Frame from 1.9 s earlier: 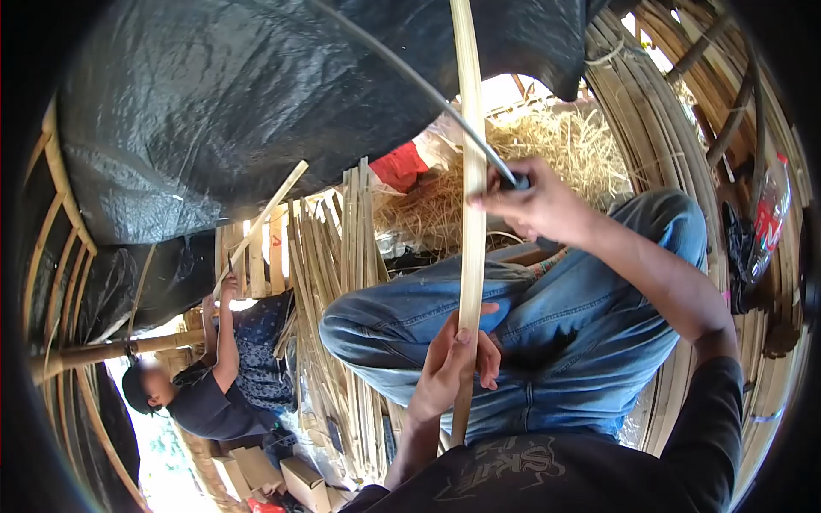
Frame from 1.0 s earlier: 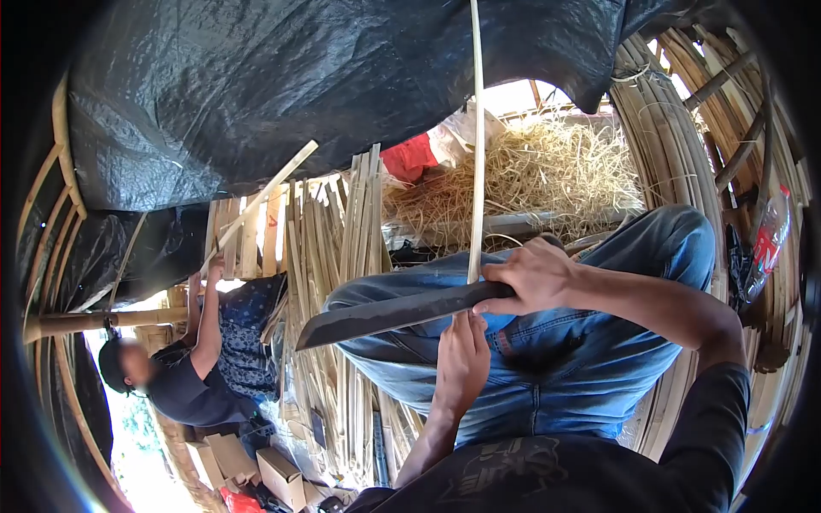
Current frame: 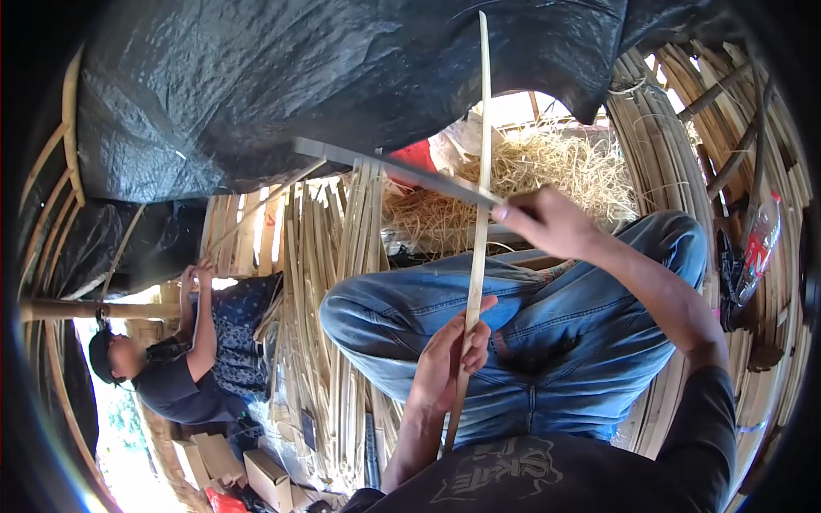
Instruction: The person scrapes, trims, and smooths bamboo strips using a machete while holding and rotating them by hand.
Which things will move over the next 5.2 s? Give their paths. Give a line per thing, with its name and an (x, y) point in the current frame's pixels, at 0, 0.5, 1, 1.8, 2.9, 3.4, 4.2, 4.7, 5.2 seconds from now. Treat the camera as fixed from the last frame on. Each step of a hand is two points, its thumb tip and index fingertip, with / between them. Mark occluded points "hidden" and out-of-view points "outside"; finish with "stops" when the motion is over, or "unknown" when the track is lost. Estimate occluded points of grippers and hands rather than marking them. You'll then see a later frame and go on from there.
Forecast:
long pale bamboo strip: (478, 263) (480, 249) (473, 248) (457, 254) (458, 269) (456, 264) (470, 254) (481, 235) (487, 258)
black-handled machete: (430, 180) (425, 309) (459, 136) (428, 184) (443, 196) (451, 193) (532, 127) (437, 198) (444, 293)
left hand: (469, 319)/(488, 304) (467, 313)/(480, 325) (455, 320)/(475, 331) (442, 321)/(465, 328) (458, 338)/(471, 356) (453, 359)/(464, 375) (453, 360)/(483, 380) (475, 256)/(487, 272) (475, 276)/(499, 288)
right hand: (494, 214)/(509, 230) (483, 322)/(504, 286) (517, 181)/(535, 199) (498, 224)/(505, 223) (496, 225)/(520, 225) (505, 219)/(521, 217) (523, 155)/(504, 179) (492, 233)/(510, 239) (498, 311)/(513, 288)

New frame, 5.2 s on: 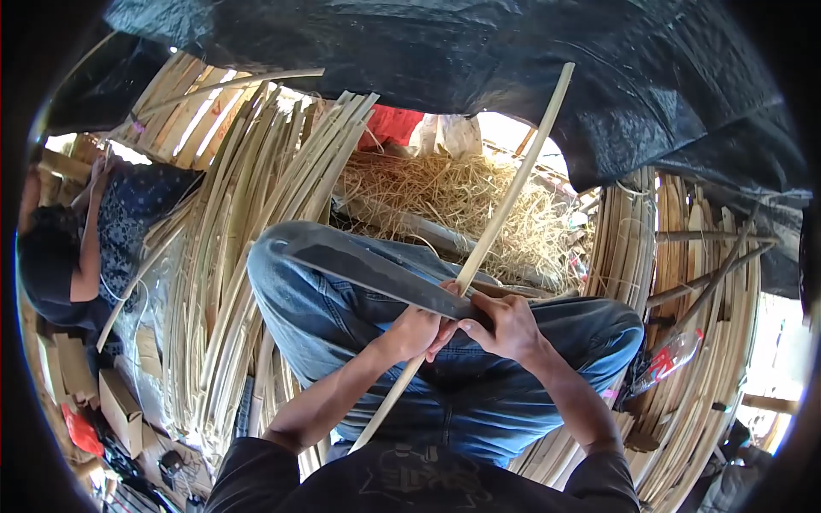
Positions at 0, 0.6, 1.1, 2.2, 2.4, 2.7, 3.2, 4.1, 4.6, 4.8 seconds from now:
long pale bamboo strip: (468, 272) (462, 278) (453, 277) (464, 272) (461, 276) (473, 274) (466, 259) (456, 264) (437, 274) (417, 267)
black-handled machete: (400, 285) (402, 279) (526, 238) (419, 244) (388, 293) (535, 186) (462, 206) (502, 217) (493, 200) (471, 217)
left hand: (450, 284)/(464, 305) (448, 291)/(463, 298) (437, 293)/(447, 314) (448, 298)/(453, 317) (444, 312)/(447, 324) (443, 322)/(444, 340) (426, 337)/(426, 354) (386, 385)/(382, 410) (359, 436)/(349, 445) (354, 429)/(344, 433)
right hand: (456, 327)/(472, 308) (455, 320)/(473, 301) (517, 270)/(516, 278) (471, 300)/(484, 289) (447, 325)/(463, 303) (532, 236)/(529, 258) (495, 266)/(509, 265) (535, 262)/(539, 258) (525, 269)/(523, 264) (512, 274)/(524, 261)

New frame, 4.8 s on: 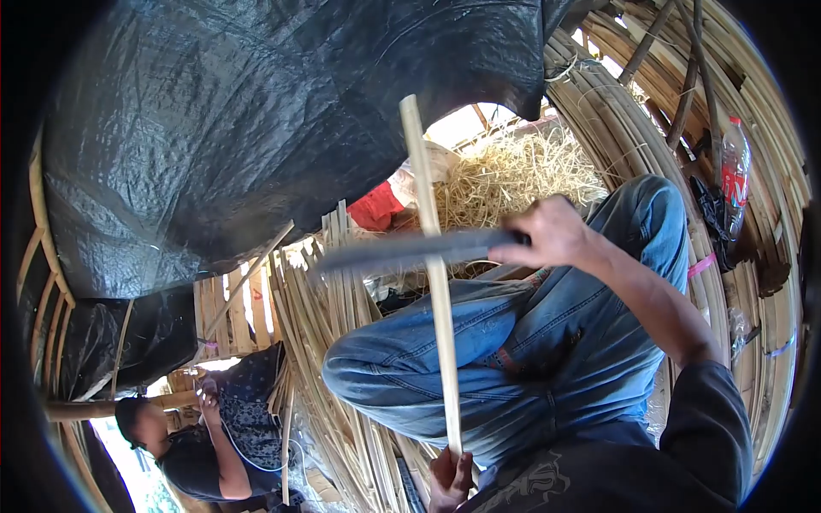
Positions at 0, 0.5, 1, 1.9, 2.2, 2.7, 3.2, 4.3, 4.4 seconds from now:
long pale bamboo strip: (441, 305) (464, 300) (443, 317) (491, 305) (475, 327) (467, 324) stops
black-handled machete: (430, 248) (443, 179) (536, 97) (440, 111) (419, 215) (422, 207) (424, 186) (421, 186) (425, 225)
left hand: (463, 456)/(468, 462) (477, 469)/(460, 456) (467, 468)/(453, 453) (475, 280)/(487, 252) (477, 243)/(490, 245) (464, 249)/(479, 260) (462, 253)/(476, 265) (467, 250)/(481, 262) (469, 250)/(482, 264)
right hand: (493, 260)/(508, 235) (505, 212)/(517, 198) (547, 124)/(540, 170) (482, 193)/(494, 198) (472, 237)/(484, 206) (473, 217)/(487, 197) (482, 198)/(498, 189) (475, 208)/(499, 198) (475, 234)/(494, 209)

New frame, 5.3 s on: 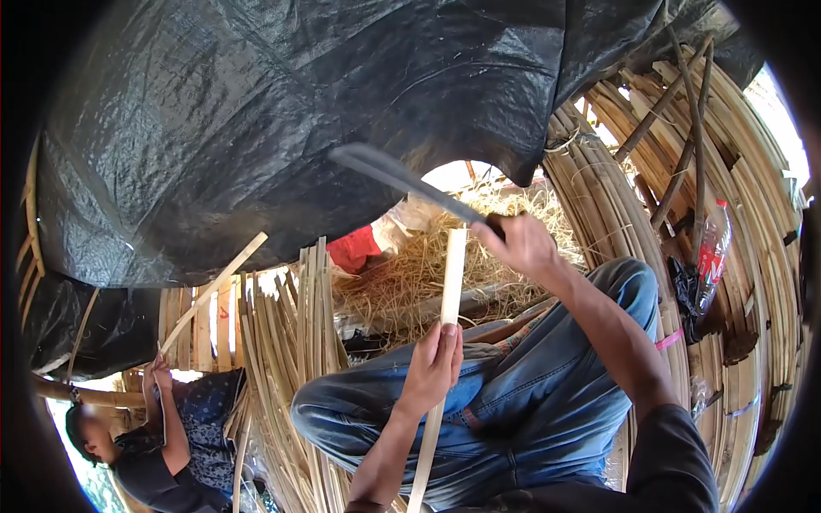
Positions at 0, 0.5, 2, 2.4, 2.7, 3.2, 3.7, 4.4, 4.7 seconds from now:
black-handled machete: (430, 194) (428, 192) (404, 296) (422, 199) (436, 192) (410, 258) (438, 187) (477, 176) (411, 217)
left hand: (453, 326)/(461, 341) (450, 316)/(458, 335) (440, 317)/(449, 340) (436, 315)/(443, 340) (445, 318)/(453, 332) (452, 319)/(456, 337) (457, 326)/(463, 343) (461, 329)/(467, 343) (456, 323)/(467, 337)
right hand: (473, 237)/(491, 233) (478, 242)/(494, 266) (460, 302)/(475, 278) (474, 245)/(489, 250) (483, 246)/(493, 261) (464, 288)/(483, 271) (486, 236)/(499, 254) (508, 211)/(515, 209) (469, 268)/(483, 268)

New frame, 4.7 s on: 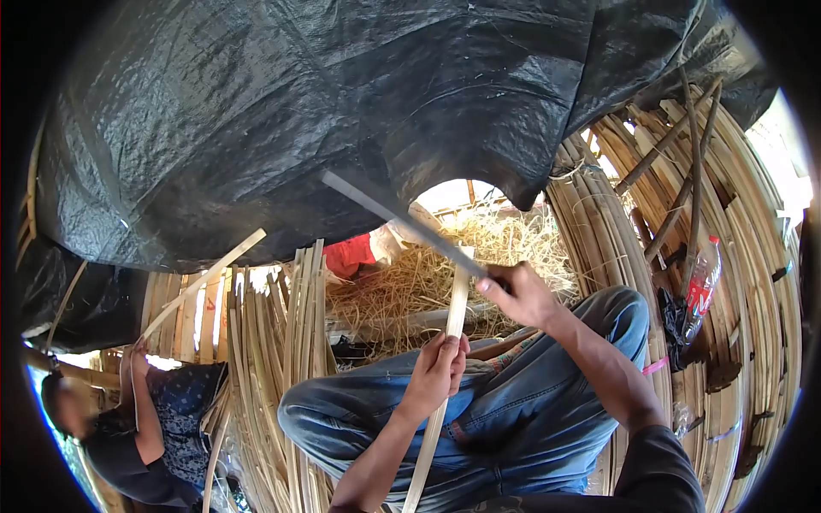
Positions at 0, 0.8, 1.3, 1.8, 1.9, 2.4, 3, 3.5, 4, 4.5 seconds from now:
long pale bamboo strip: (437, 410) (447, 402) (459, 386) (456, 367) (443, 362) (428, 363) stops
black-handled machete: (421, 230) (477, 229) (493, 218) (514, 189) (457, 190) (427, 257) (404, 320) (411, 303) (410, 281) (414, 294)
left hand: (456, 337)/(465, 352) (452, 333)/(481, 329) (437, 325)/(450, 313) (468, 347)/(482, 344) (460, 343)/(471, 334) (457, 351)/(452, 317) (430, 335)/(441, 334) (440, 335)/(450, 336) stops
right hand: (475, 284)/(485, 285) (473, 281)/(487, 288) (483, 272)/(496, 281) (519, 235)/(511, 260) (499, 259)/(502, 279) (469, 290)/(490, 276) (449, 330)/(467, 309) (455, 318)/(475, 299) (458, 308)/(478, 296) (461, 310)/(478, 296)

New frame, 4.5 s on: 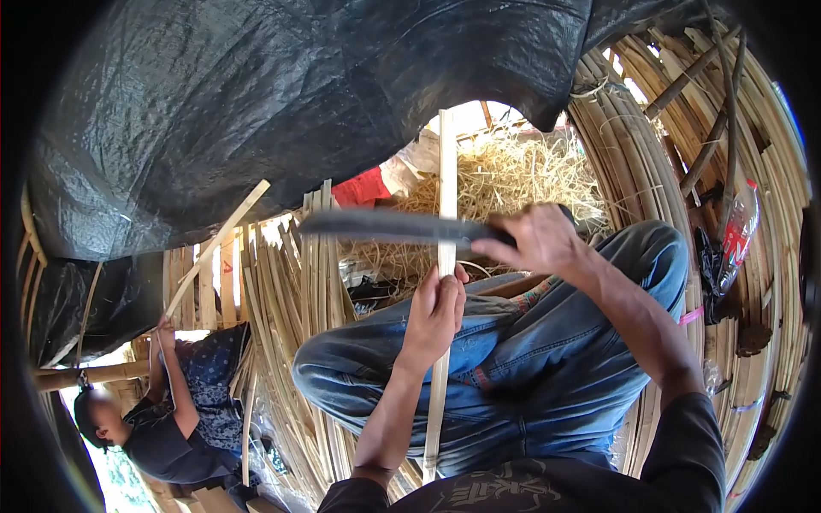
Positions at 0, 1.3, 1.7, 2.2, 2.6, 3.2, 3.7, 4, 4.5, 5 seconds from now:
long pale bamboo strip: (444, 310) (483, 304) (494, 292) (447, 288) (447, 290) (434, 282) (441, 279) (431, 280) (437, 275) (441, 273)
black-handled machete: (423, 230) (512, 164) (568, 126) (418, 235) (427, 236) (423, 156) (455, 108) (422, 247) (419, 185) (483, 67)
left hand: (454, 276)/(465, 278) (493, 305)/(506, 288) (499, 298)/(514, 297) (455, 279)/(465, 277) (456, 280)/(456, 271) (441, 275)/(456, 277) (444, 279)/(460, 290) (438, 276)/(448, 289) (436, 278)/(445, 300) (435, 286)/(443, 311)
right hand: (477, 246)/(497, 228) (494, 204)/(510, 218) (560, 138)/(539, 163) (473, 258)/(496, 226) (476, 257)/(498, 232) (490, 205)/(509, 201) (512, 170)/(527, 179) (487, 254)/(498, 226) (490, 220)/(508, 203) (536, 132)/(539, 142)

